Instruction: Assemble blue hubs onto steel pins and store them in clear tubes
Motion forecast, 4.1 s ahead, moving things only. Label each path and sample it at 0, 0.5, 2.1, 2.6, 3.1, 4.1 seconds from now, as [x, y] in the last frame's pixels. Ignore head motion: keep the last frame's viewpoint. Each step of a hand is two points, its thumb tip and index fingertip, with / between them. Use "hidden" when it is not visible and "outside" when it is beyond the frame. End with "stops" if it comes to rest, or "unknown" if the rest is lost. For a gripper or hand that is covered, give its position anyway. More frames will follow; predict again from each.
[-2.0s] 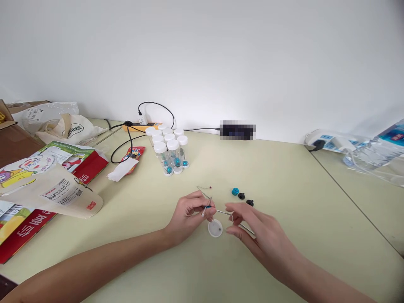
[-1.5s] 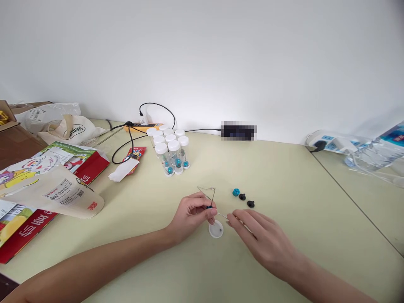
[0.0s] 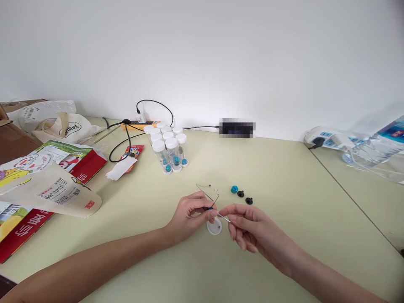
blue hub with steel pins: [210, 209] [208, 207] [205, 199] [205, 199] [206, 198] [196, 188]
clear tube with white base and pin: hidden hidden hidden hidden [328, 156] [228, 175]
left hand: [217, 212]/[218, 220] [216, 210]/[218, 216] [211, 203]/[214, 207] [211, 202]/[215, 203] [212, 201]/[214, 204] [202, 188]/[205, 191]

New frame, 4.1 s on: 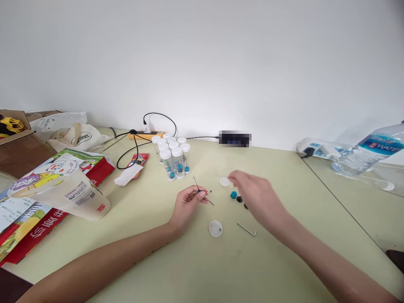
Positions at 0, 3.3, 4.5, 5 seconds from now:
clear tube with white base and pin: [227, 180] [226, 172] stops
clear tube with white cap: [376, 183] [332, 187] [264, 151] [264, 151]
right hand: [238, 182]/[234, 189] [330, 187]/[335, 186] [254, 188]/[247, 184] [233, 224]/[242, 231]

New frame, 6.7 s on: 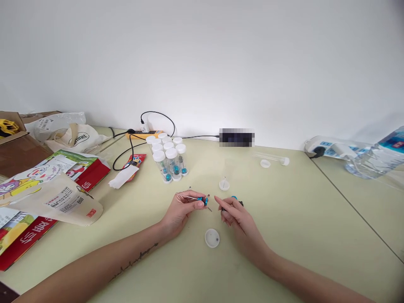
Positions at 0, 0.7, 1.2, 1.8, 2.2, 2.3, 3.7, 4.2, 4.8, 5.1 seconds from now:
blue hub with steel pins: [204, 200] [209, 213] [210, 216] [210, 217] [210, 218] [210, 217] [211, 219] [210, 218] [210, 219] [210, 222]
black knob screw: [222, 208] [221, 218] [221, 219] [220, 221] [222, 224] [222, 224] [222, 226] stops
left hand: [204, 204]/[204, 198] [210, 220]/[210, 211] [211, 222]/[210, 213] [211, 224]/[208, 215] [211, 225]/[209, 215] [212, 225]/[209, 216] [211, 226]/[211, 217] [211, 223]/[209, 215] [211, 226]/[210, 217] [212, 230]/[211, 219]
right hand: [227, 212]/[212, 202] [219, 223]/[220, 220] [223, 223]/[221, 221] [222, 226]/[218, 221] [224, 226]/[218, 222] [223, 226]/[218, 223] [223, 229]/[221, 229] [223, 229]/[220, 225] [225, 226]/[219, 224] [224, 229]/[218, 226]

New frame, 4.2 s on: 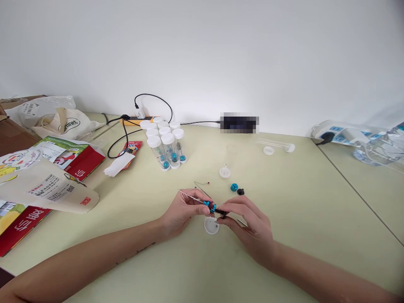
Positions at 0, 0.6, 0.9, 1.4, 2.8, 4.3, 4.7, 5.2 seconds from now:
blue hub with steel pins: [210, 205] [210, 207] [211, 210] [211, 211] [206, 195] [209, 204] stops
left hand: [211, 210]/[210, 203] [211, 214]/[211, 204] [213, 218]/[212, 207] [213, 219]/[212, 208] [205, 196]/[206, 192] [209, 210]/[209, 201] [209, 208]/[208, 200] [209, 206]/[209, 199]
right hand: [224, 217]/[221, 213] [227, 214]/[221, 212] [225, 217]/[219, 214] [224, 218]/[224, 213] [230, 211]/[215, 206] [225, 213]/[221, 205] [225, 213]/[221, 208] [226, 211]/[219, 205]

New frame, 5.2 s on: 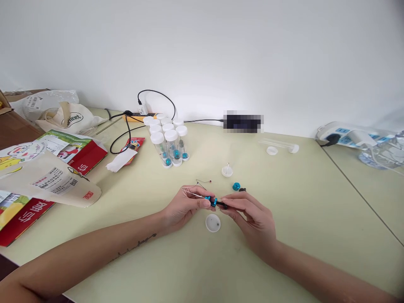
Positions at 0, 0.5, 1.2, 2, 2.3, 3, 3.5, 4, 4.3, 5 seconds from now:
black knob screw: [223, 205] [223, 206] [225, 209] [223, 200] [223, 204] [219, 196] [219, 196] [218, 197] [221, 205] [221, 203]
left hand: [211, 205]/[211, 198] [213, 208]/[212, 199] [215, 213]/[215, 203] [211, 202]/[211, 196] [213, 207]/[212, 199] [208, 197]/[209, 191] [209, 198]/[208, 192] [210, 200]/[208, 193] [213, 207]/[212, 198] [214, 207]/[213, 198]
right hand: [229, 209]/[222, 203] [228, 210]/[222, 204] [228, 205]/[227, 212] [224, 206]/[222, 201] [225, 204]/[227, 217] [243, 203]/[220, 196] [241, 203]/[219, 195] [239, 202]/[221, 203] [226, 205]/[225, 216] [224, 204]/[224, 213]

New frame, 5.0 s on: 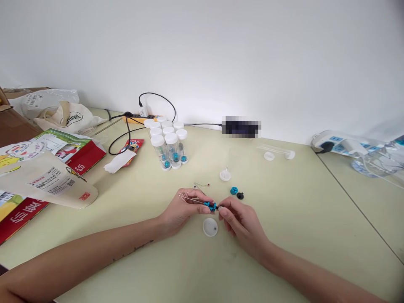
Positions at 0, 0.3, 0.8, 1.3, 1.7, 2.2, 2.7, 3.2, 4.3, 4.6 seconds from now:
blue hub with steel pins: [211, 205] [211, 204] [211, 204] [210, 203] [211, 204] [209, 201] [210, 192] [209, 191] [212, 194] [212, 196]
black knob screw: [219, 207] [219, 206] [219, 207] [220, 206] [219, 207] [218, 203] [218, 195] [218, 195] [220, 198] [220, 199]
left hand: [211, 211]/[210, 202] [211, 209]/[211, 202] [211, 207]/[212, 201] [210, 206]/[211, 200] [210, 207]/[212, 201] [209, 203]/[210, 197] [211, 195]/[211, 189] [210, 193]/[211, 188] [213, 198]/[212, 193] [213, 199]/[213, 194]
right hand: [222, 208]/[221, 217] [221, 208]/[221, 215] [223, 206]/[221, 217] [220, 210]/[220, 208] [221, 206]/[220, 218] [232, 202]/[219, 202] [229, 197]/[218, 196] [231, 195]/[218, 195] [221, 201]/[220, 207] [222, 199]/[221, 212]

